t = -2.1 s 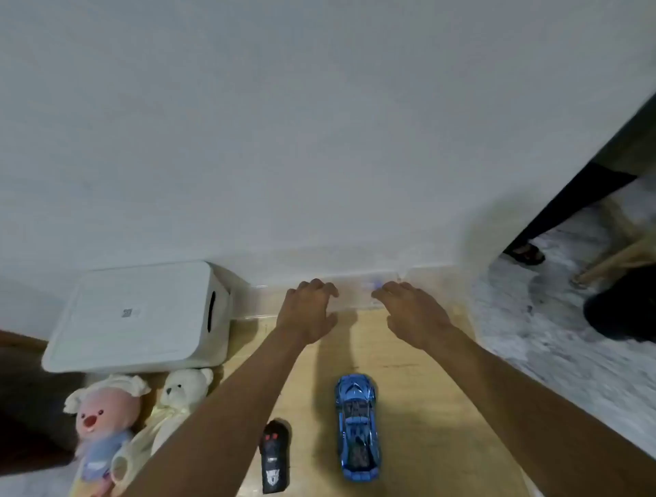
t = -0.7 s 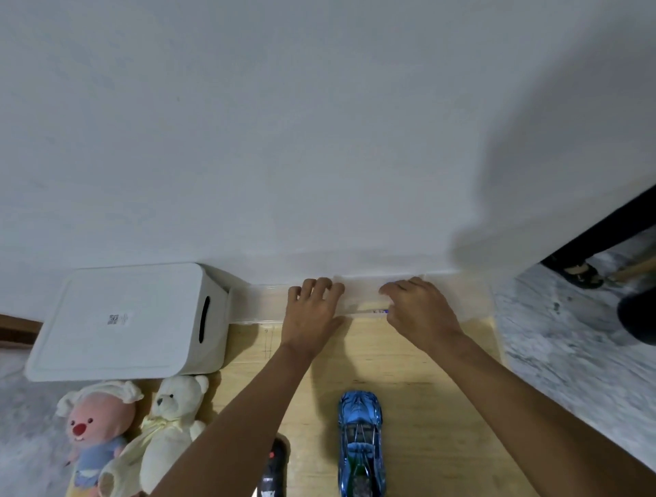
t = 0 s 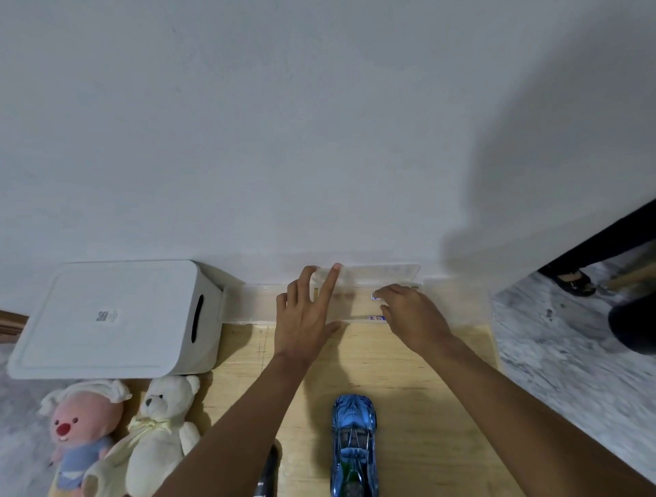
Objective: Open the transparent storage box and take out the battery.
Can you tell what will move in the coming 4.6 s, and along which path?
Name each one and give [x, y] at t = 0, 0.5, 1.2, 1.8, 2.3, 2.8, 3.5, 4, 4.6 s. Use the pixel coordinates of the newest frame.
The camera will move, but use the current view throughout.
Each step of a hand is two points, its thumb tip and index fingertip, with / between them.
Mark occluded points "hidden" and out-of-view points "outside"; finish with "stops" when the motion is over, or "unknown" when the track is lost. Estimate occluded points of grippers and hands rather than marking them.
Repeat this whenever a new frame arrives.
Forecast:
bunch of blue and white batteries: [377, 308] [369, 296] [370, 311] [397, 301] [381, 305] [371, 316] [364, 339] [360, 341] [356, 352]
right hand: [390, 304]/[376, 294] [379, 306]/[375, 301] [374, 311]/[373, 307] [402, 300]/[407, 297] [392, 302]/[393, 294] [368, 318]/[376, 309] [374, 354]/[365, 339] [386, 355]/[369, 335] [405, 290]/[401, 265]

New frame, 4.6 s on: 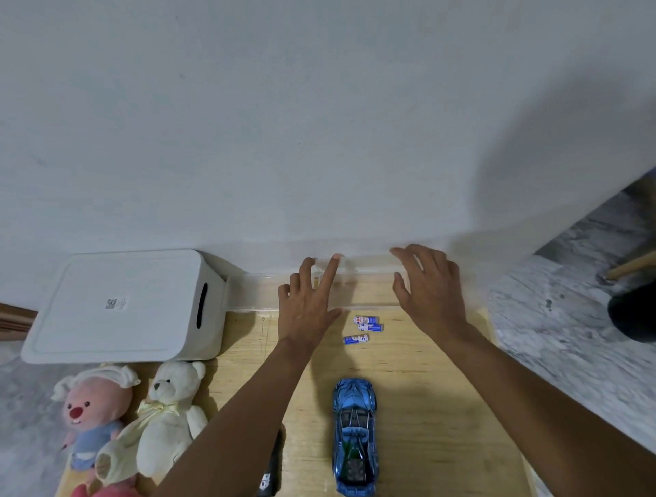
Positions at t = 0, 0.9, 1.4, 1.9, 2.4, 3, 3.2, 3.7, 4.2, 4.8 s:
clear plastic box lid: [369, 266] [365, 290] stops
clear plastic box lid: [256, 291] [256, 291] [256, 291] [251, 292] [255, 285] [259, 271] [260, 266] [267, 266] stops
left hand: [342, 309]/[331, 254] [324, 321]/[328, 305] [247, 314]/[253, 287] [241, 304]/[254, 281] [266, 304]/[254, 287] [271, 311]/[251, 265] [273, 314]/[249, 257] stops
right hand: [403, 275]/[399, 251] [401, 314]/[394, 306] [310, 305]/[294, 292] [318, 321]/[299, 306] [314, 325]/[300, 312] [292, 287]/[295, 274] [289, 268]/[294, 260] [290, 295]/[281, 292] [294, 290]/[290, 289] [303, 268]/[289, 261]

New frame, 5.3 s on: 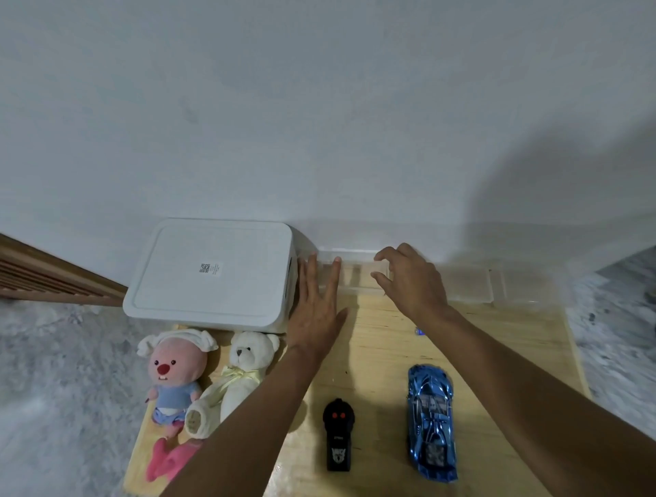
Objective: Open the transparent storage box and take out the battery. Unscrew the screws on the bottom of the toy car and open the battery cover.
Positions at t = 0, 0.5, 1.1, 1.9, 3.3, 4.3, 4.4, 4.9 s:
clear plastic box lid: [352, 258] [349, 279] stops
small black screwdriver: hidden hidden hidden [519, 419] [496, 349] [495, 360] [495, 363] [500, 371]
blue toy car: [432, 421] [432, 421] [431, 419] [439, 397] [450, 371] [443, 388] stops
left hand: [351, 305]/[335, 256] [348, 321]/[329, 275] [424, 442]/[431, 393] [435, 397]/[440, 377] [471, 416]/[450, 353] [460, 423]/[440, 373] stops
right hand: [374, 273]/[377, 259] [384, 299]/[382, 284] [455, 442]/[450, 408] [465, 416]/[477, 386] [518, 354]/[503, 343] [485, 365]/[500, 365] [487, 368]/[503, 369] [491, 377]/[507, 376]

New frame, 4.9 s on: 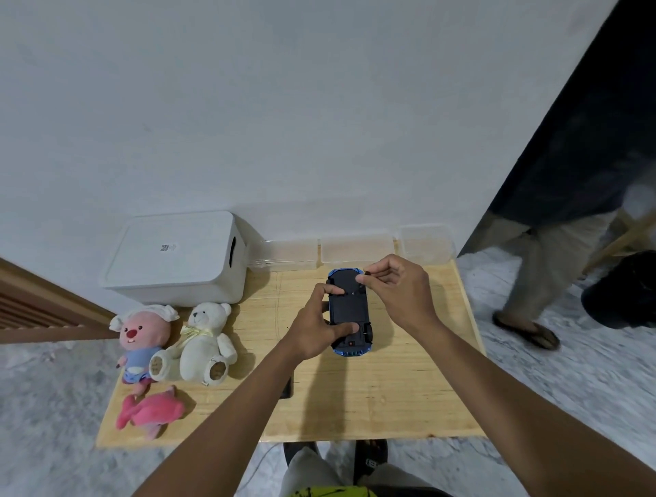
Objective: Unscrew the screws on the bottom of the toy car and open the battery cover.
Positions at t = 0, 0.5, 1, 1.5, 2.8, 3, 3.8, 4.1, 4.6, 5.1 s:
small black screwdriver: [365, 274] [367, 282] [363, 287] [360, 287] [360, 287] [360, 284] [350, 282] [349, 278] [347, 271] [375, 306]
right hand: [360, 278]/[369, 276] [360, 284]/[370, 281] [355, 286]/[361, 282] [356, 281]/[353, 277] [355, 284]/[357, 281] [360, 284]/[356, 274] [349, 280]/[348, 276] [348, 279]/[345, 271] [352, 276]/[346, 271] [373, 309]/[376, 298]

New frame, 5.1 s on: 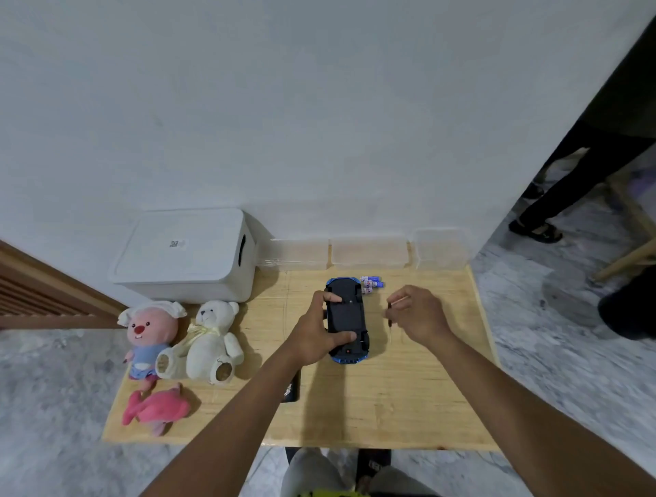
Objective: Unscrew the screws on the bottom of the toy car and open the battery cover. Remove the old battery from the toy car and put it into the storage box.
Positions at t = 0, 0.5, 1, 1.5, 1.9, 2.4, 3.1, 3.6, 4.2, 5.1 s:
small black screwdriver: [390, 315] [396, 354] stops
blue toy car: [346, 320] [345, 327] [352, 323] [356, 323] [353, 325] [353, 326] [365, 335] [357, 327] [351, 324] [359, 317]
black battery cover: [346, 317] [346, 317] [352, 316] [354, 317] [349, 316] [398, 315] [426, 349] stops
left hand: [353, 336]/[338, 303] [349, 347]/[337, 311] [354, 345]/[344, 304] [359, 344]/[348, 298] [356, 346]/[345, 298] [357, 348]/[345, 300] [367, 361]/[352, 307] [371, 359]/[345, 304] [366, 359]/[339, 299] [373, 346]/[345, 288]
right hand: [384, 314]/[387, 303] [383, 320]/[381, 308] [358, 328]/[362, 305] [358, 335]/[358, 306] [352, 327]/[356, 310] [408, 316]/[402, 306] [400, 327]/[402, 324] [358, 319]/[369, 315] [354, 312]/[361, 308] [351, 314]/[374, 313]

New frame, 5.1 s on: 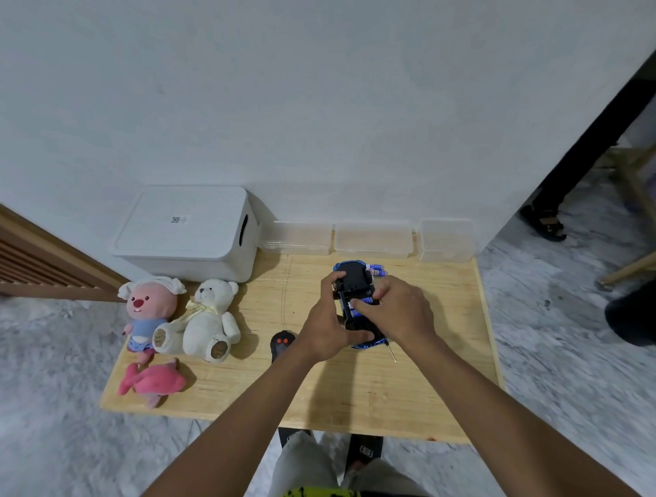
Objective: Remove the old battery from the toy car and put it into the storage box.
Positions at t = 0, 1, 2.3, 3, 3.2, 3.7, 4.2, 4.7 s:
blue toy car: [359, 304] [358, 318] [349, 305] [346, 307] [346, 309] [346, 307] [346, 317] [341, 318]
bunch of blue and white batteries: [358, 308] [360, 326] [368, 310] [359, 303] [352, 305] [365, 291] [379, 315] [397, 313]
left hand: [371, 335]/[346, 274] [364, 349]/[343, 289] [362, 342]/[336, 279] [359, 345]/[335, 281] [362, 345]/[337, 281] [357, 342]/[335, 280] [341, 349]/[337, 290] [336, 344]/[330, 281]
right hand: [351, 301]/[375, 302] [362, 292]/[367, 296] [348, 312]/[366, 313] [344, 307]/[358, 298] [346, 309]/[352, 298] [356, 284]/[357, 294] [369, 316]/[371, 323] [380, 309]/[384, 321]

